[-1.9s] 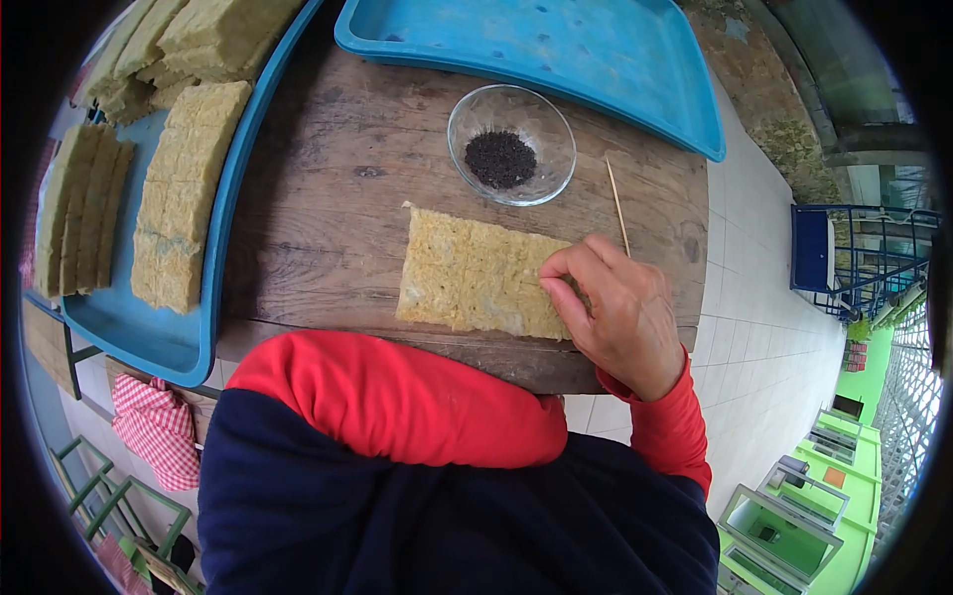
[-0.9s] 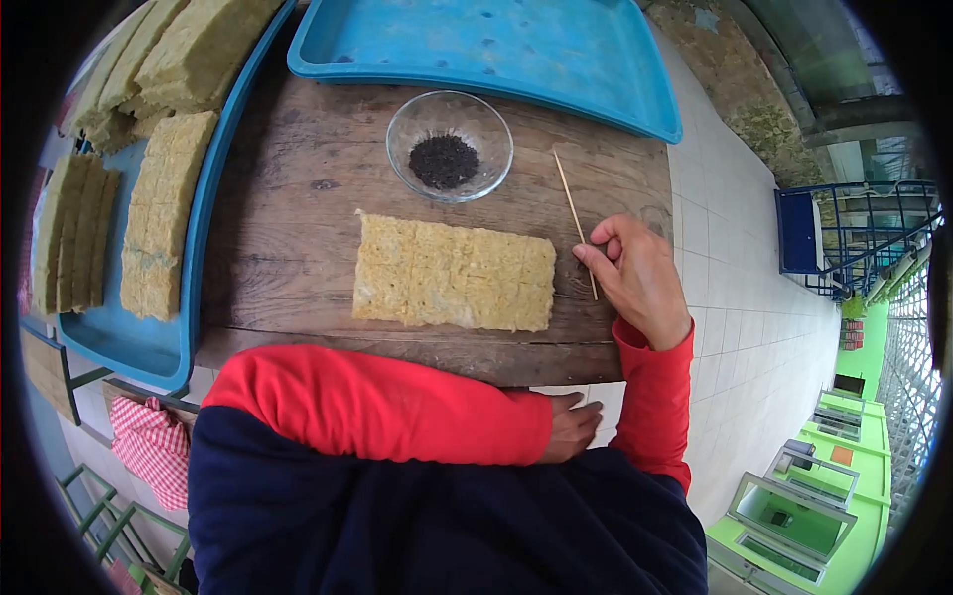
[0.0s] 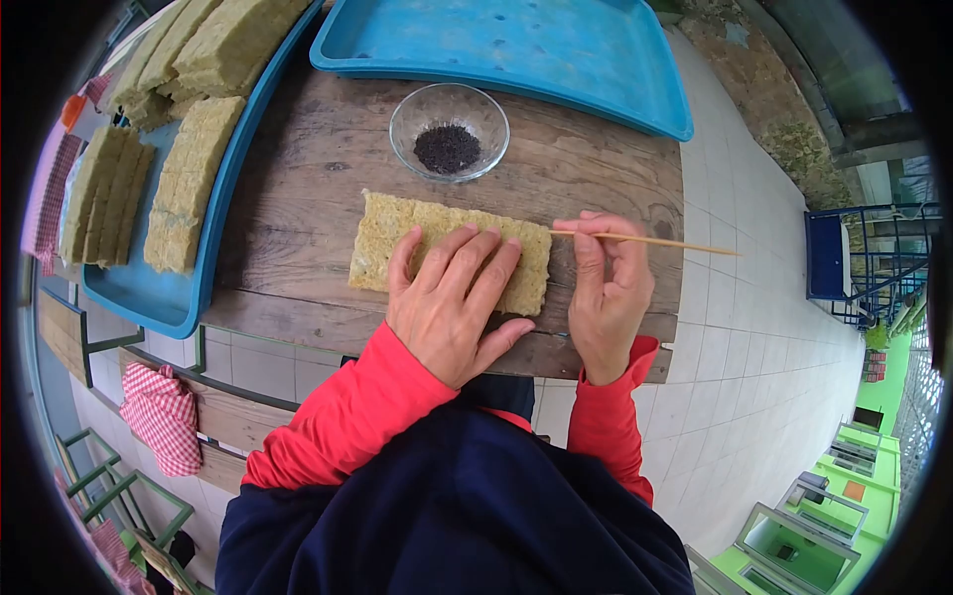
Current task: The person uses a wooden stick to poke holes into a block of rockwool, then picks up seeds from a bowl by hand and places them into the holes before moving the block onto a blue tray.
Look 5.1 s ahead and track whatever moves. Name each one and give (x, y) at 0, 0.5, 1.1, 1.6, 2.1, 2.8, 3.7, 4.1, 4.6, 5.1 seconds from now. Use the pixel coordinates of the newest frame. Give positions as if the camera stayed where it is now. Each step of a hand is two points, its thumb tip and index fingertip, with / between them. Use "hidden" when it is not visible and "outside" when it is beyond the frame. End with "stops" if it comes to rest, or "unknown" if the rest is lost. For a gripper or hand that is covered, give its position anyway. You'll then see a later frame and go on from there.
thin wooden skewer: (645, 241) (648, 251) (644, 254) (638, 256) (636, 259) (628, 254) (639, 255) (635, 257) (624, 254) (646, 246)
left hand: (520, 325)/(514, 245) (526, 333)/(523, 254) (526, 333)/(532, 257) (525, 331)/(517, 260) (481, 353)/(494, 319) unknown
right hand: (575, 231)/(576, 224) (570, 237)/(570, 232) (569, 239)/(570, 233) (560, 242)/(559, 237) (558, 244)/(559, 238) (556, 243)/(557, 235) (571, 253)/(572, 246) (568, 254)/(570, 246) (556, 251)/(556, 245) (573, 235)/(574, 227)

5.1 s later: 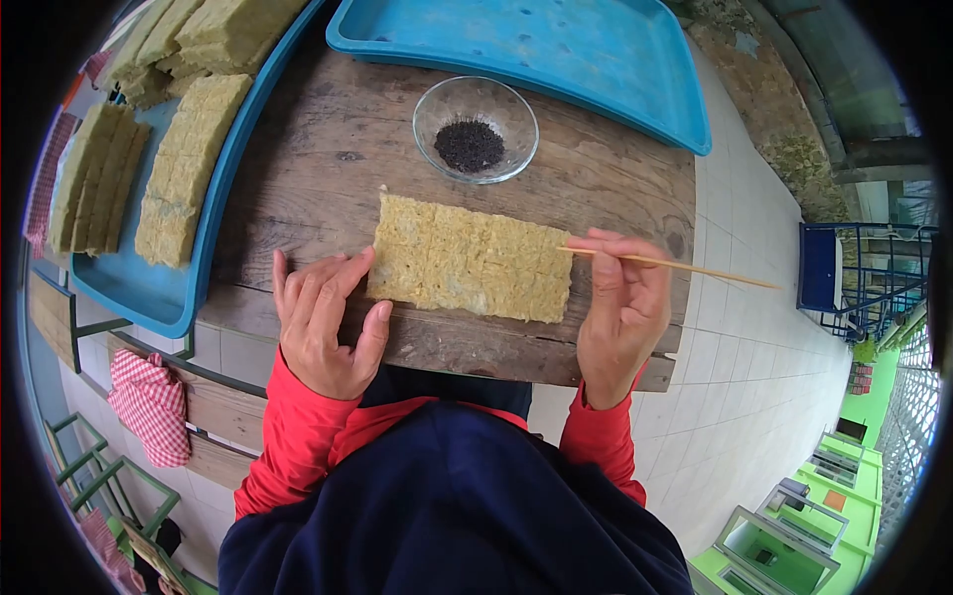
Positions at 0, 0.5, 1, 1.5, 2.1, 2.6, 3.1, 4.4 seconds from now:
thin wooden skewer: (670, 265) (624, 248) (633, 242) (630, 246) (630, 241) (630, 240) (623, 237) (623, 242)
right hand: (600, 248)/(601, 240) (553, 235)/(554, 226) (570, 232)/(567, 225) (564, 233)/(560, 227) (564, 235)/(561, 229) (562, 234)/(559, 230) stops

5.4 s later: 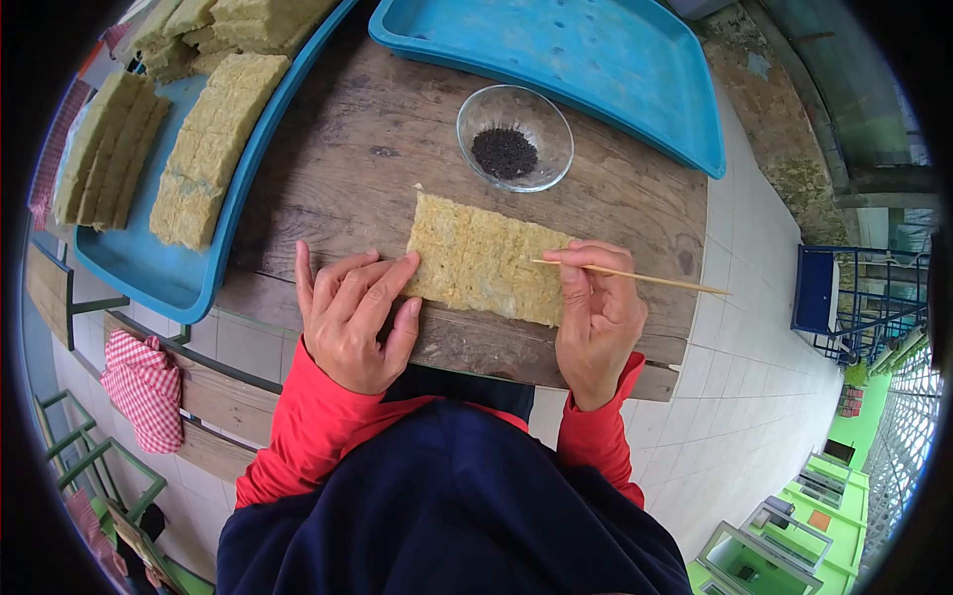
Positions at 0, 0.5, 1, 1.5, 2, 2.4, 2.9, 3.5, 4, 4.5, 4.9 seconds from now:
thin wooden skewer: (631, 275) (634, 274) (623, 269) (662, 261) (675, 310) (635, 293) (622, 293) (637, 327) (604, 321) (617, 315) (593, 280)
yellow rockwool slab: (499, 263) (499, 263) (499, 263) (498, 264) (526, 317) stops
right hand: (561, 261)/(559, 255) (563, 259)/(564, 254) (556, 260)/(557, 255) (612, 254)/(612, 242) (629, 302)/(628, 291) (569, 283)/(566, 280) (557, 286)/(557, 281) (562, 307)/(558, 306) (540, 305)/(536, 302) (538, 304)/(536, 297) (513, 279)/(510, 271)

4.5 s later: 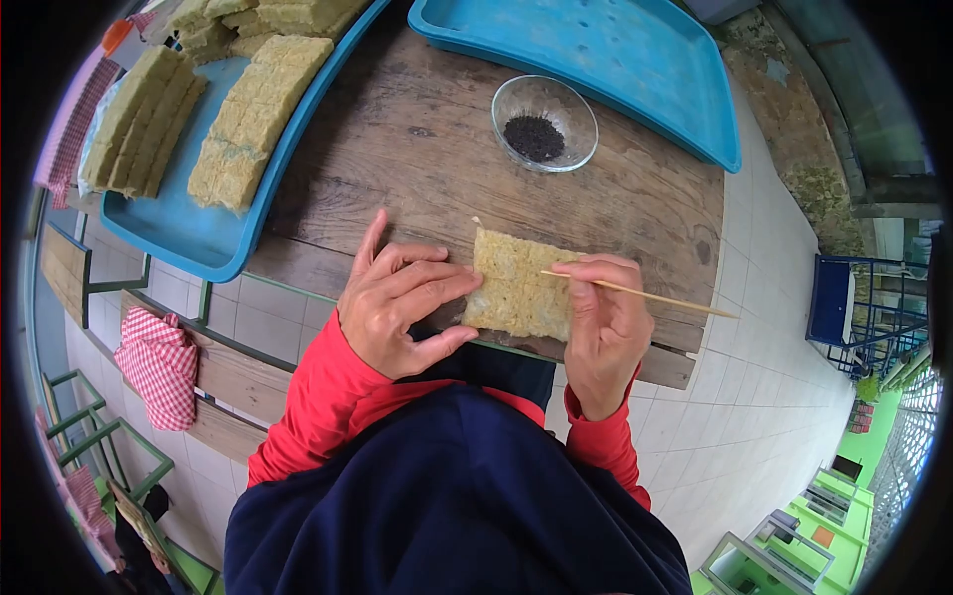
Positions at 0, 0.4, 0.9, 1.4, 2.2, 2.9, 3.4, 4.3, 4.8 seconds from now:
thin wooden skewer: (639, 293) (616, 258) (614, 257) (602, 280) (599, 277) (651, 223) stops
yellow rockwool slab: (548, 290) (548, 290) (548, 290) (548, 290) (548, 290) (548, 290) (563, 290) (535, 13) (528, 0)
left hand: (467, 331)/(475, 281) (465, 332)/(476, 281) (469, 334)/(473, 282) (467, 332)/(477, 280) (469, 334)/(480, 282) (472, 330)/(479, 280) (429, 292)/(427, 245) (440, 284)/(432, 230) (448, 287)/(435, 230)
right hand: (566, 275)/(564, 268) (543, 250)/(540, 243) (542, 249)/(542, 243) (522, 268)/(519, 260) (525, 270)/(524, 259) (634, 282)/(664, 240) (546, 343)/(547, 241) (540, 26)/outside (556, 24)/outside

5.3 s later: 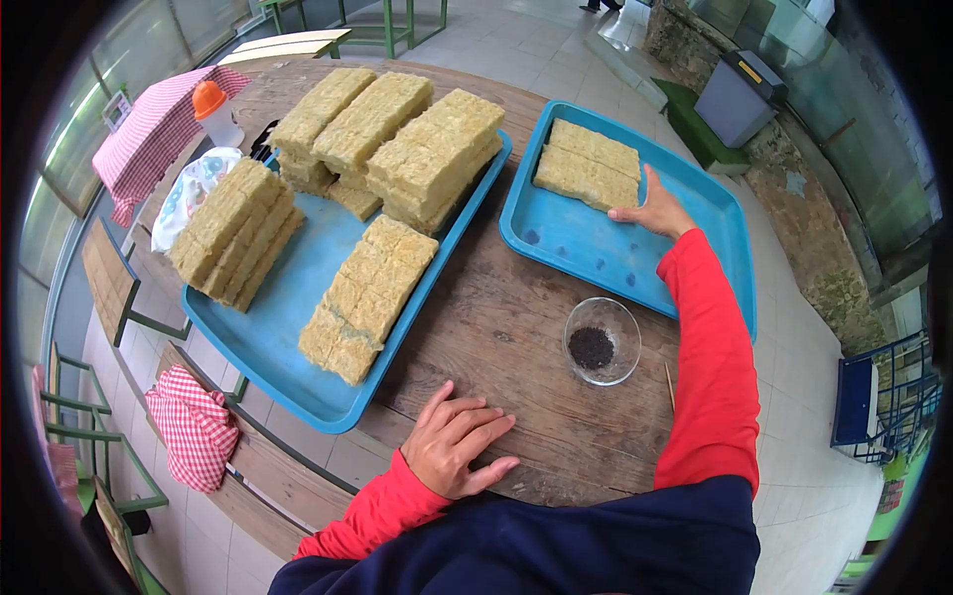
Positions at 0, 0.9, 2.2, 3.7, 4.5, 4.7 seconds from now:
yellow rockwool slab: (585, 180) (597, 218) stops
yellow rockwool slab with green streak: (368, 293) (365, 297) (578, 447) stops
left hand: (510, 460)/(509, 419) (468, 454)/(456, 417) (525, 482)/(560, 403) (483, 464)/(509, 461) (482, 474)/(524, 466) (486, 470)/(525, 460)
right hand: (606, 212)/(641, 166) (426, 274)/(364, 229) (648, 470)/(658, 433) (542, 465)/(546, 459) (561, 454)/(560, 450) (560, 454)/(560, 450)

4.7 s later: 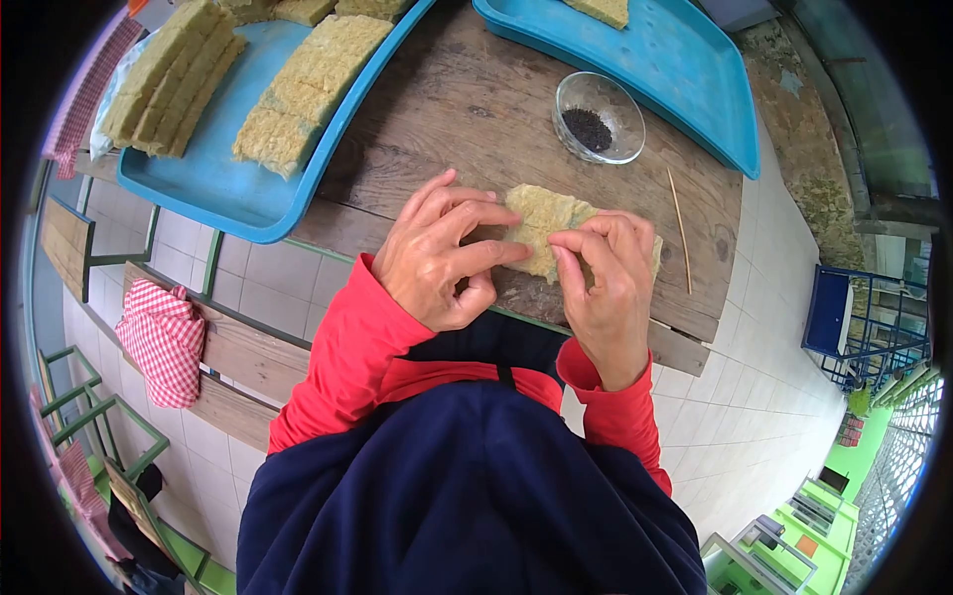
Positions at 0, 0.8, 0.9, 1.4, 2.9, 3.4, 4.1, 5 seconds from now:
left hand: (469, 274)/(518, 255) (484, 282)/(519, 241) (483, 277)/(520, 243) (486, 278)/(524, 246) (524, 293)/(550, 273) (520, 289)/(549, 274) (535, 305)/(565, 273) (534, 298)/(560, 268)
right hand: (561, 249)/(561, 241) (582, 277)/(581, 266) (584, 277)/(583, 265) (604, 265)/(604, 255) (626, 277)/(626, 261) (583, 294)/(594, 283) (595, 263)/(606, 256) (617, 275)/(624, 269)

